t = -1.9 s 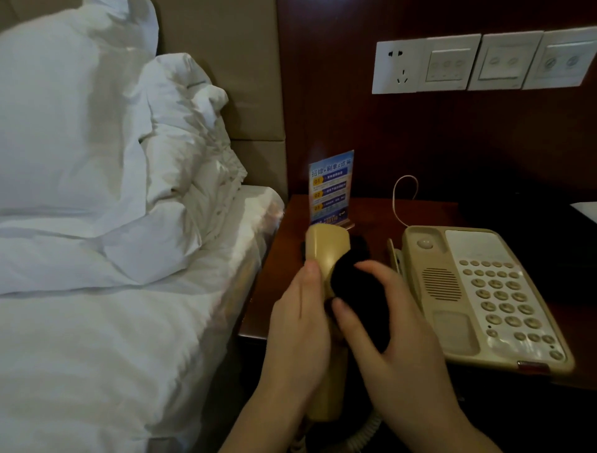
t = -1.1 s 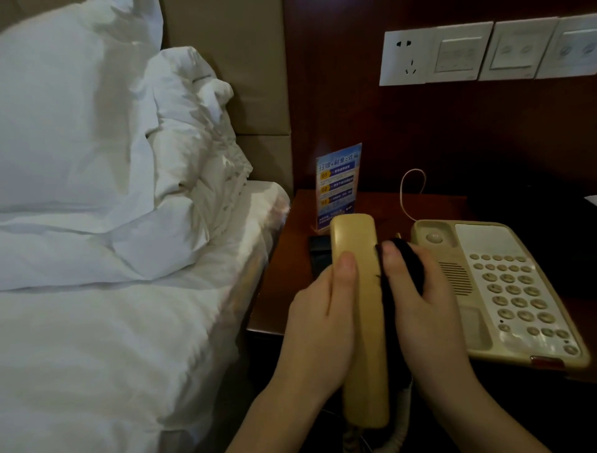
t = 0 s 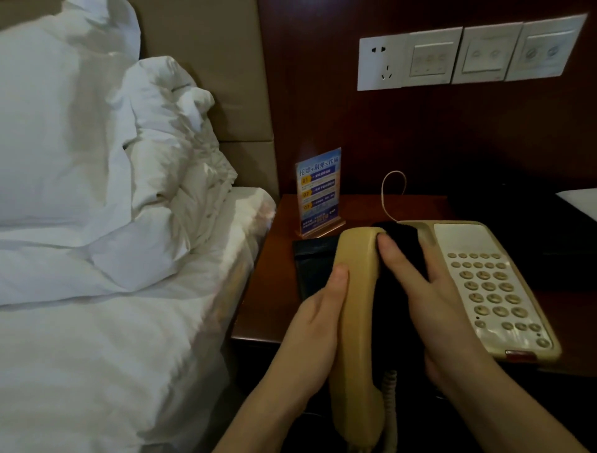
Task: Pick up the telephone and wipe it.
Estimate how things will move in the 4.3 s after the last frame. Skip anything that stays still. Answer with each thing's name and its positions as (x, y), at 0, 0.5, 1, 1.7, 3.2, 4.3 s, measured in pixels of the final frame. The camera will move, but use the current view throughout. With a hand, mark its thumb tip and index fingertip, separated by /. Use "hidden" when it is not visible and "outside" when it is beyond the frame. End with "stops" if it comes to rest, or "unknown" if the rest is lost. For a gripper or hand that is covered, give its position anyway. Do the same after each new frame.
beige telephone handset: (355, 334) (342, 341) (333, 344) (333, 345) (329, 346) (329, 348)
black cleaning cloth: (396, 297) (380, 299) (375, 292) (375, 285) (371, 285) (386, 293)
left hand: (344, 265)/(381, 291) (341, 264)/(368, 279) (338, 262)/(367, 276) (330, 263)/(357, 272) (334, 262)/(362, 276) (343, 263)/(371, 322)
right hand: (382, 242)/(381, 224) (370, 245)/(371, 230) (357, 260)/(371, 227) (353, 258)/(359, 224) (362, 256)/(358, 231) (373, 259)/(379, 231)

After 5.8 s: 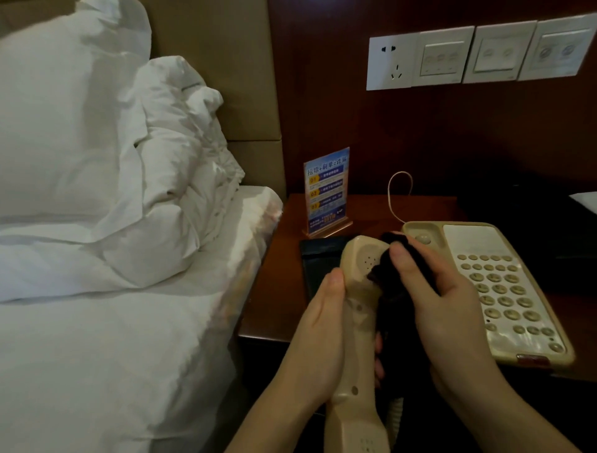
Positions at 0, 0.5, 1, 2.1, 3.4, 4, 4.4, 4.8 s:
beige telephone handset: (359, 344) (349, 326) (330, 300) (360, 298) (353, 305) (353, 302) (347, 311) (338, 317)
black cleaning cloth: (401, 301) (399, 290) (363, 299) (397, 291) (389, 291) (381, 303) (384, 299) (377, 305)
left hand: (340, 265)/(375, 295) (353, 266)/(375, 277) (325, 264)/(350, 257) (352, 272)/(354, 236) (343, 273)/(354, 241) (357, 271)/(349, 233) (343, 270)/(350, 237) (335, 269)/(344, 234)
right hand: (396, 250)/(394, 231) (395, 252)/(411, 224) (346, 280)/(348, 259) (373, 263)/(378, 256) (365, 263)/(370, 255) (374, 256)/(366, 249) (356, 274)/(366, 265) (346, 285)/(355, 274)

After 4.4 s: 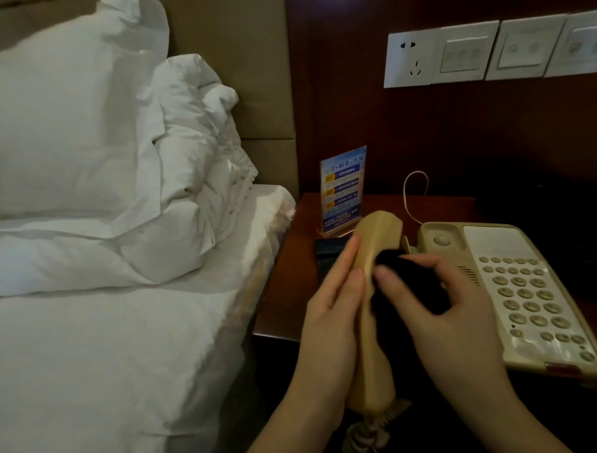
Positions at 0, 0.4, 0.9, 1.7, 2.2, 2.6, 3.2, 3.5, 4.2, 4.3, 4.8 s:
beige telephone handset: (367, 312) (358, 318) (355, 318) (332, 306) (346, 303) (308, 270) (330, 276) (302, 267) (345, 273) (340, 269) (337, 258)
black cleaning cloth: (407, 301) (400, 306) (401, 316) (393, 335) (408, 312) (375, 336) (391, 330) (376, 345) (408, 321) (412, 317) (387, 321)
left hand: (363, 270)/(370, 236) (354, 269)/(364, 233) (348, 269)/(360, 234) (327, 256)/(329, 225) (360, 275)/(373, 273) (299, 249)/(325, 246) (322, 253)/(360, 279) (295, 246)/(333, 266) (367, 269)/(374, 271) (360, 264)/(375, 270) (336, 259)/(357, 254)
right hand: (378, 274)/(388, 265) (367, 285)/(377, 274) (361, 302)/(372, 286) (353, 336)/(349, 310) (378, 295)/(384, 282) (334, 329)/(344, 306) (353, 314)/(355, 301) (338, 345)/(339, 316) (384, 301)/(383, 290) (386, 293)/(385, 287) (358, 305)/(351, 292)

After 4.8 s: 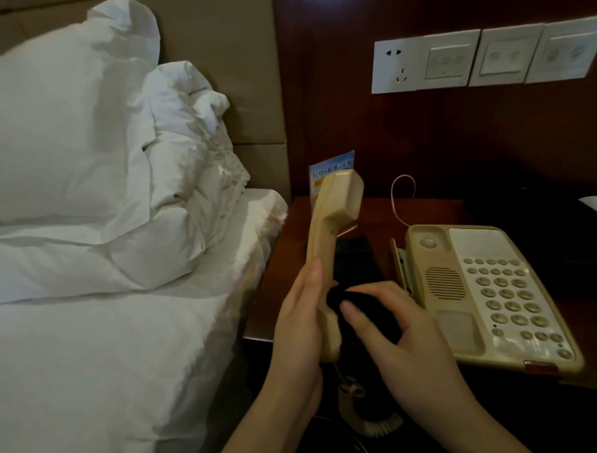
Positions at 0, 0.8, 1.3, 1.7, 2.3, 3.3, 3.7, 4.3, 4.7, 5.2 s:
beige telephone handset: (323, 262) (308, 253) (295, 258) (302, 259) (319, 261) (309, 263) (312, 261) (323, 267) (320, 267) (339, 270)
black cleaning cloth: (369, 322) (367, 330) (362, 341) (365, 331) (375, 325) (353, 341) (361, 338) (367, 333) (365, 346) (382, 325)
left hand: (322, 262)/(343, 258) (304, 252)/(328, 256) (287, 257)/(317, 271) (293, 259)/(326, 271) (314, 259)/(323, 255) (319, 270)/(332, 263) (315, 267)/(332, 258) (329, 272)/(348, 268) (326, 271)/(344, 266) (338, 271)/(359, 269)
right hand: (342, 308)/(336, 295) (338, 319)/(335, 305) (325, 328)/(328, 318) (336, 317)/(335, 307) (347, 304)/(346, 298) (310, 339)/(321, 322) (320, 328)/(333, 316) (330, 317)/(341, 309) (326, 331)/(339, 323) (347, 305)/(358, 295)

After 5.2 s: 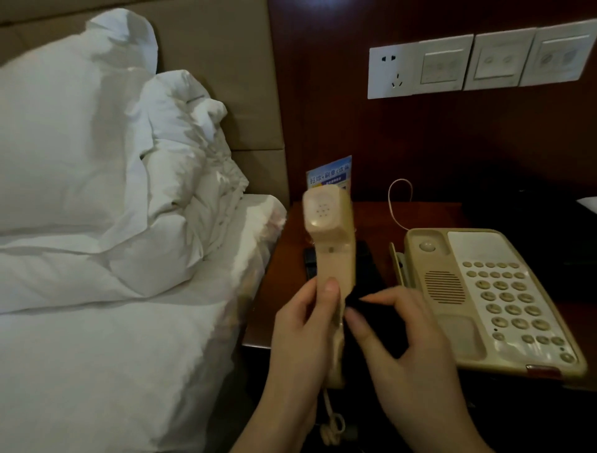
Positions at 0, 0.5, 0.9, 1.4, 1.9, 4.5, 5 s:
beige telephone handset: (337, 276) (349, 293) (354, 298) (362, 307) (379, 311) hidden (367, 324)
black cleaning cloth: (381, 332) (393, 308) (399, 307) (411, 293) (432, 280) (365, 317) (399, 280)
left hand: (336, 277)/(357, 275) (351, 293)/(373, 291) (357, 296)/(377, 295) (365, 305)/(388, 314) (374, 308)/(399, 311) unknown
right hand: (345, 312)/(356, 301) (359, 291)/(374, 285) (368, 290)/(382, 279) (383, 272)/(396, 266) (409, 252)/(417, 245) (318, 320)/(332, 301) (370, 274)/(372, 256)

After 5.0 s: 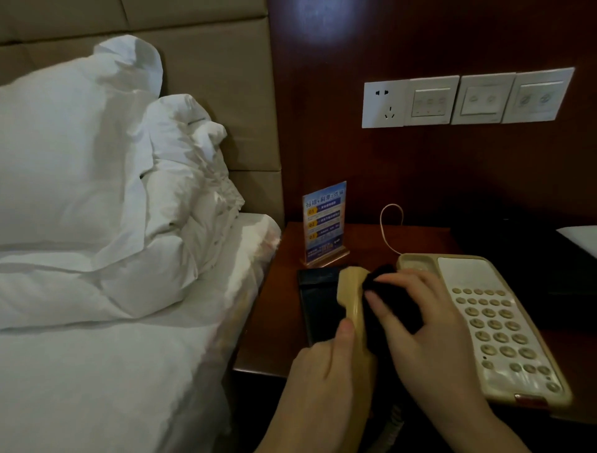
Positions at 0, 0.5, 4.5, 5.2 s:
beige telephone handset: (360, 350) (356, 390) (358, 364) (375, 371)
black cleaning cloth: (392, 308) (382, 338) (411, 317) (424, 309)
left hand: (342, 323)/(353, 356) (342, 319)/(374, 347) (348, 303)/(357, 331) (360, 313)/(378, 337)
right hand: (364, 301)/(366, 284) (355, 334)/(355, 310) (385, 282)/(389, 288) (411, 271)/(400, 279)

